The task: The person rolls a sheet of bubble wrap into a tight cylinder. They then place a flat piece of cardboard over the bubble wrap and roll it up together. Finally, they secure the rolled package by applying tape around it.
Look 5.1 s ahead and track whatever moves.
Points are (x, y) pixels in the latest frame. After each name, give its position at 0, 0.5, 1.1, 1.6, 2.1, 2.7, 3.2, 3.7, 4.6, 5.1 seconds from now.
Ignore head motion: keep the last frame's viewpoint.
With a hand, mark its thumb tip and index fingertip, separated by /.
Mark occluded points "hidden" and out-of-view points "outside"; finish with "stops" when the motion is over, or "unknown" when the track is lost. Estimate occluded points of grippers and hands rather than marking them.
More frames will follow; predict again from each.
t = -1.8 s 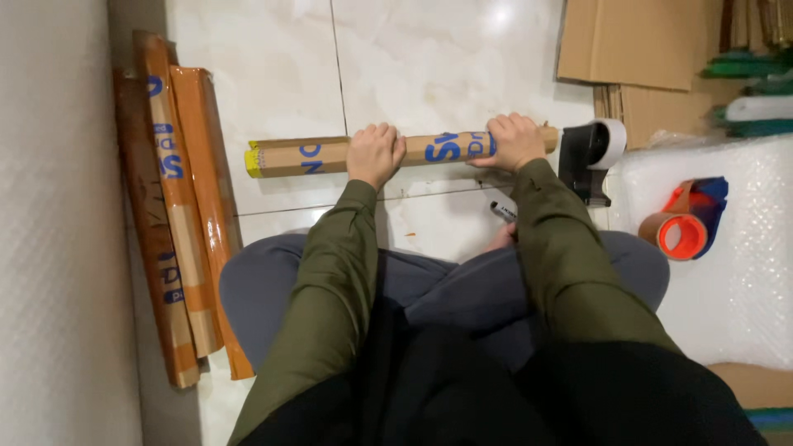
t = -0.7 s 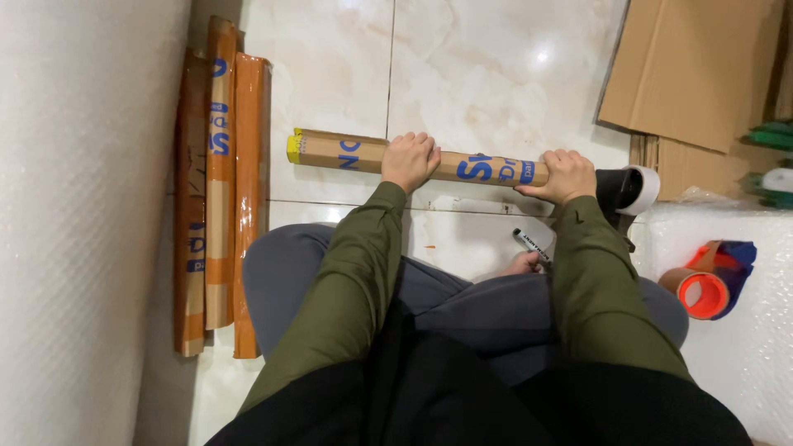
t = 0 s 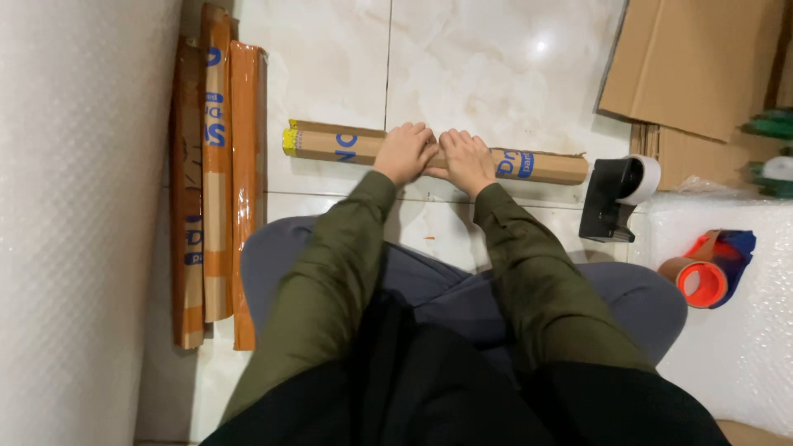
orange and blue tape gun with brown tape: (710, 269) (710, 269) (710, 269) (714, 265) outside (447, 162) (446, 171) (455, 192) (461, 188) (451, 167)
left hand: (438, 150)/(430, 144) (434, 169)/(430, 149) (441, 165)/(449, 147) (432, 168)/(435, 146) (432, 169)/(439, 149) (423, 163)/(426, 162) (426, 171)/(431, 143) (423, 171)/(424, 153) (430, 177)/(438, 154) (432, 185)/(426, 145)
right hand: (427, 174)/(443, 147) (443, 179)/(446, 148) (630, 178)/(641, 163) (708, 283)/(721, 287) (772, 311)/(787, 290) (446, 149)/(458, 143) (441, 173)/(453, 149) (442, 212)/(457, 175) (446, 215)/(461, 173) (446, 178)/(449, 144)

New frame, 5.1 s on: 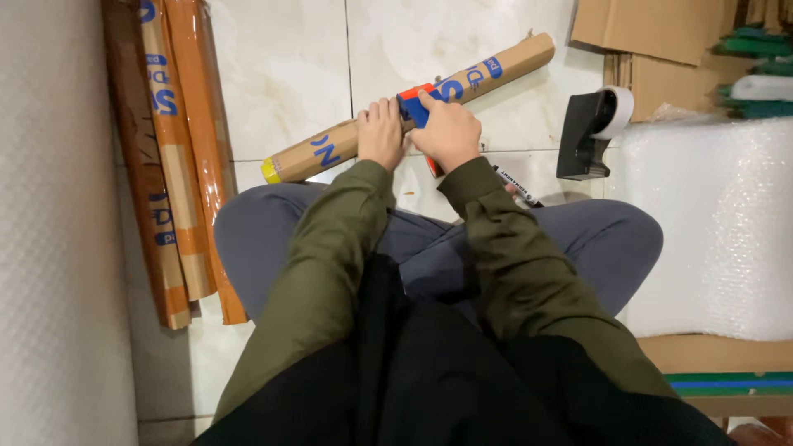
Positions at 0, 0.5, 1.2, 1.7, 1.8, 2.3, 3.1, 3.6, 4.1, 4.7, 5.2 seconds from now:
cardboard-wrapped roll with blue print and yellow end: (411, 109) (407, 106) (395, 79) (385, 62) (386, 61) (400, 89) (409, 90) (421, 91) (405, 108) (386, 104) (375, 115)
orange and blue tape gun with brown tape: (423, 119) (435, 144) (415, 93) (403, 71) (413, 92) (426, 122) (537, 128) (563, 137) (563, 137) (585, 111) (513, 113)
left hand: (406, 141)/(395, 99) (402, 131)/(386, 99) (372, 65)/(376, 68) (372, 68)/(368, 61) (383, 81)/(364, 57) (399, 100)/(381, 88) (452, 97)/(462, 48) (440, 116)/(467, 67) (499, 119)/(529, 79) (493, 112)/(514, 86) (484, 107)/(495, 81)
right hand: (418, 131)/(418, 94) (432, 169)/(431, 126) (410, 119)/(414, 69) (401, 92)/(400, 45) (406, 118)/(408, 67) (421, 142)/(421, 99) (547, 131)/(556, 112) (581, 91)/(607, 59) (553, 94)/(569, 76) (595, 122)/(613, 120) (502, 107)/(513, 87)

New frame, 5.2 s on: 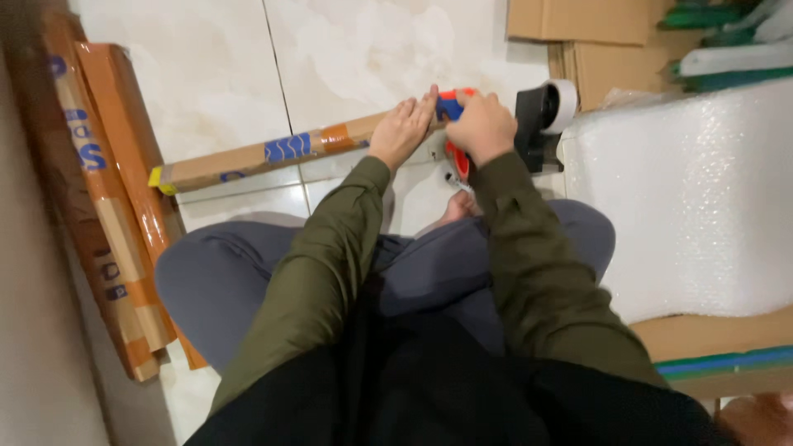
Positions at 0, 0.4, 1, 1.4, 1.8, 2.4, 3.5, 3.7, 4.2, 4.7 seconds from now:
cardboard-wrapped roll with blue print and yellow end: (320, 142) (317, 134) (317, 139) (315, 125) (311, 106) (310, 94) (312, 99) (318, 103) (343, 118) (340, 130)
orange and blue tape gun with brown tape: (457, 123) (454, 111) (461, 136) (455, 112) (458, 122) (457, 102) (455, 107) (457, 104) (509, 106) (468, 116)
left hand: (431, 118)/(436, 91) (434, 121)/(418, 100) (432, 111)/(427, 96) (428, 91)/(417, 96) (417, 113)/(407, 78) (421, 69)/(401, 56) (420, 82)/(404, 71) (421, 72)/(405, 66) (420, 128)/(438, 72) (262, 187)/(246, 156)
right hand: (445, 119)/(455, 95) (457, 123)/(453, 78) (458, 152)/(457, 111) (452, 126)/(452, 86) (454, 140)/(456, 97) (453, 113)/(456, 72) (444, 123)/(452, 85) (440, 124)/(453, 83) (497, 99)/(521, 59) (465, 113)/(484, 64)

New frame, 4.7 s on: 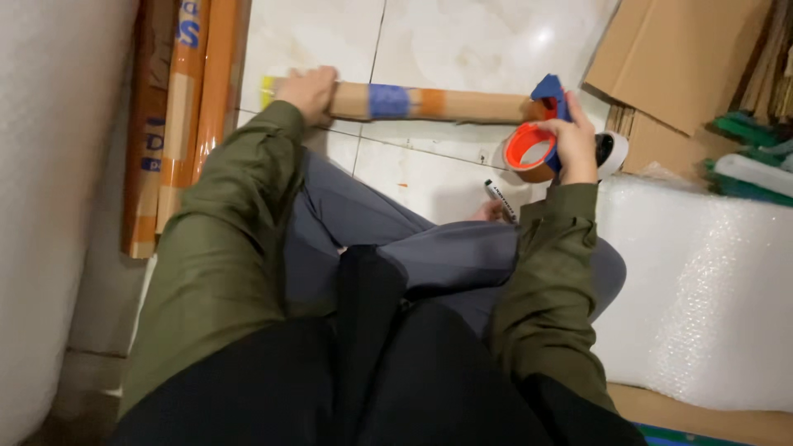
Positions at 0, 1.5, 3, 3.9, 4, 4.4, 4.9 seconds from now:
cardboard-wrapped roll with blue print and yellow end: (419, 102) (461, 97) (473, 99) (474, 72) (477, 73) (474, 79) (470, 59)
orange and blue tape gun with brown tape: (539, 130) (428, 136) (393, 147) (386, 92) (387, 90) (394, 128) (381, 80)
left hand: (329, 123)/(327, 90) (363, 114)/(374, 83) (373, 114)/(392, 89) (365, 102)/(367, 82) (368, 114)/(365, 86) (372, 131)/(360, 100) (357, 78)/(348, 65)
right hand: (539, 126)/(568, 93) (423, 134)/(451, 95) (388, 166)/(393, 120) (375, 96)/(383, 65) (378, 96)/(385, 63) (385, 149)/(392, 105) (380, 97)/(381, 52)

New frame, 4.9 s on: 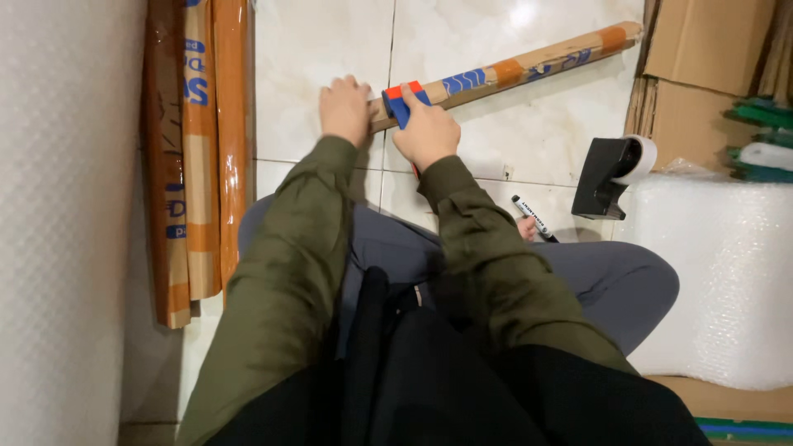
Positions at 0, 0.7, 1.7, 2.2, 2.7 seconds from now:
cardboard-wrapped roll with blue print and yellow end: (491, 77) (497, 90) (432, 125) (428, 115) (423, 117)
orange and blue tape gun with brown tape: (408, 114) (421, 154) (490, 191) (378, 48) (411, 83)
left hand: (374, 108)/(363, 95) (382, 135)/(378, 103) (342, 41)/(355, 36) (331, 43)/(359, 13) (329, 52)/(355, 31)
right hand: (410, 133)/(404, 84) (414, 173)/(416, 129) (485, 199)/(486, 146) (378, 64)/(355, 16) (413, 97)/(387, 60)

